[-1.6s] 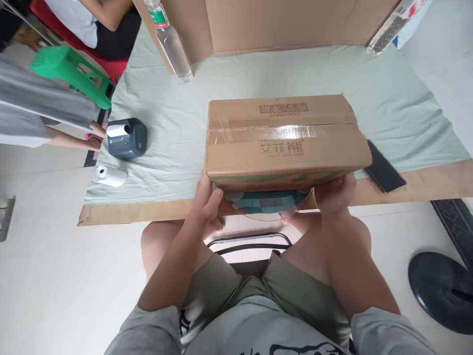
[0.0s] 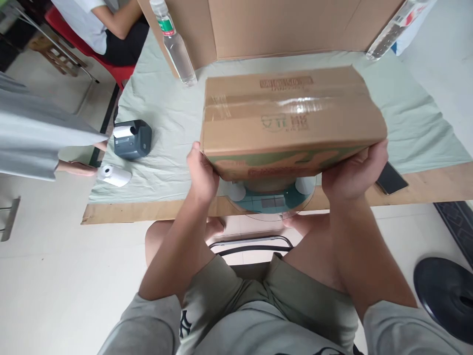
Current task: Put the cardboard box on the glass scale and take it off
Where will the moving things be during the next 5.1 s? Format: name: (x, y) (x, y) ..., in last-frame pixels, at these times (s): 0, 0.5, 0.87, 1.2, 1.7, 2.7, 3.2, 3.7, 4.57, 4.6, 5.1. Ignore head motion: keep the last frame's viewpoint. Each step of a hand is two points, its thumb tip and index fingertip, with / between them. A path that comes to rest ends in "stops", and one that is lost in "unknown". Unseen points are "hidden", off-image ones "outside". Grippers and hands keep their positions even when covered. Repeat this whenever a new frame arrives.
brown cardboard box with green print: (288, 123) (272, 64) (268, 76) (266, 85) (264, 86) (263, 84) (267, 76) (283, 89) (285, 148) stops
left hand: (183, 135)/(228, 132) (188, 34)/(227, 49) (202, 67)/(233, 66) (202, 81)/(232, 76) (210, 78)/(235, 75) (227, 114)/(225, 81) (231, 108)/(226, 70) (234, 118)/(221, 83) (238, 189)/(230, 149) (238, 189)/(230, 149) (238, 188)/(235, 155)
right hand: (387, 134)/(345, 129) (353, 49)/(311, 37) (330, 68)/(297, 60) (323, 79)/(293, 70) (314, 74)/(291, 75) (311, 81)/(293, 86) (315, 69)/(298, 74) (363, 88)/(326, 93) (364, 161)/(326, 153) (363, 161)/(325, 154) (355, 167)/(324, 161)

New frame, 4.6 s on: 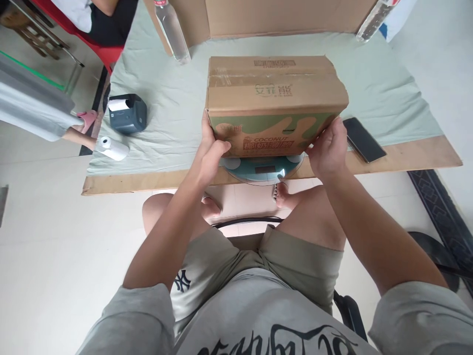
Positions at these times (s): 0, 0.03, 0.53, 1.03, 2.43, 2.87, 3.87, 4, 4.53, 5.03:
brown cardboard box with green print: (272, 106) (272, 106) (271, 104) (272, 103) (273, 95) (270, 89) (254, 32) (253, 40) (252, 53) (254, 56)
left hand: (230, 143)/(223, 109) (230, 144)/(222, 110) (230, 146)/(228, 119) (231, 150)/(226, 119) (208, 151)/(213, 120) (225, 152)/(222, 122) (216, 56)/(213, 19) (219, 67)/(217, 32) (220, 86)/(215, 53) (204, 48)/(221, 63)
right hand: (339, 113)/(309, 115) (338, 113)/(309, 116) (333, 121)/(308, 123) (330, 123)/(309, 123) (325, 122)/(312, 117) (336, 124)/(306, 123) (310, 29)/(286, 47) (305, 40)/(286, 56) (292, 59)/(284, 54) (301, 37)/(281, 57)

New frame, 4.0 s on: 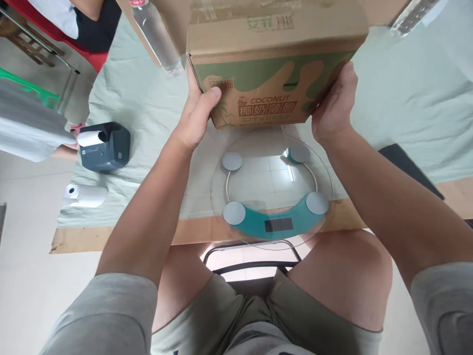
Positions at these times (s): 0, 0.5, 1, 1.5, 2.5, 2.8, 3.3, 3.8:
brown cardboard box with green print: (272, 59) (268, 75) (268, 73) (268, 75) (268, 71) (268, 71) (270, 74) (321, 12)
left hand: (218, 97)/(214, 43) (220, 115)/(213, 69) (198, 63)/(221, 78) (201, 78)/(223, 77) (175, 207)/(153, 224) (184, 141)/(179, 135) (208, 83)/(218, 77) (192, 13)/(223, 22)
right hand: (356, 54)/(316, 74) (330, 81)/(312, 69) (338, 42)/(305, 70) (311, 62)/(297, 82) (367, 173)/(377, 199) (363, 124)/(359, 129) (340, 57)/(308, 72) unknown

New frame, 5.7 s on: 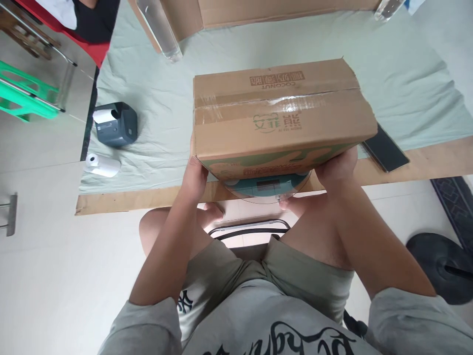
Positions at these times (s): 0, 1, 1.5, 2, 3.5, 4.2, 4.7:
brown cardboard box with green print: (279, 120) (281, 116) (279, 53) (253, 30) (255, 59) (257, 27) (283, 95)
left hand: (198, 148)/(215, 138) (194, 180)/(219, 146) (195, 139)/(212, 92) (185, 23)/(196, 13) (200, 66)/(203, 53) (189, 47)/(195, 12) unknown
right hand: (343, 126)/(324, 136) (353, 135)/(332, 139) (371, 63)/(328, 89) outside/(286, 5) (312, 58)/(290, 58) (331, 12)/(302, 29) (367, 112)/(328, 113)

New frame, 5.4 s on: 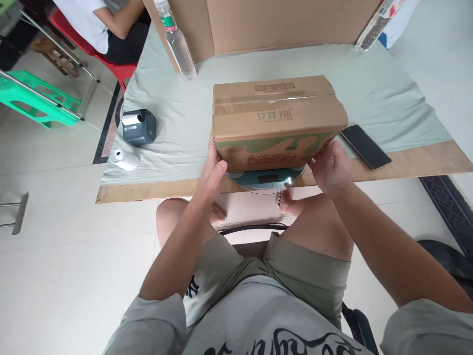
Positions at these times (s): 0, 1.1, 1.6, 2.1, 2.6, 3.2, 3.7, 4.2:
brown cardboard box with green print: (276, 122) (276, 116) (275, 115) (275, 115) (270, 37) (254, 54) (254, 65) (255, 68)
left hand: (224, 165)/(231, 136) (224, 163)/(219, 135) (218, 153)/(218, 129) (232, 157)/(226, 128) (211, 83)/(218, 59) (220, 77)/(220, 58) (223, 83)/(225, 72) (222, 83)/(224, 82)

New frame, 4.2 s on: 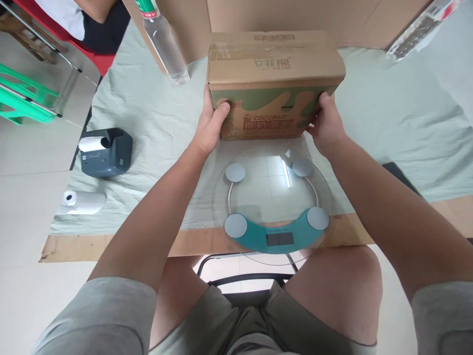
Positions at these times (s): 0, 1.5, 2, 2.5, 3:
brown cardboard box with green print: (272, 85) (271, 84) (276, 76) (323, 151) (325, 218)
left hand: (225, 107)/(226, 100) (195, 95)/(205, 103) (187, 54)/(232, 59) unknown
right hand: (323, 85)/(308, 99) (372, 96)/(347, 106) (366, 56)/(328, 62) outside/(406, 131) outside/(387, 203)

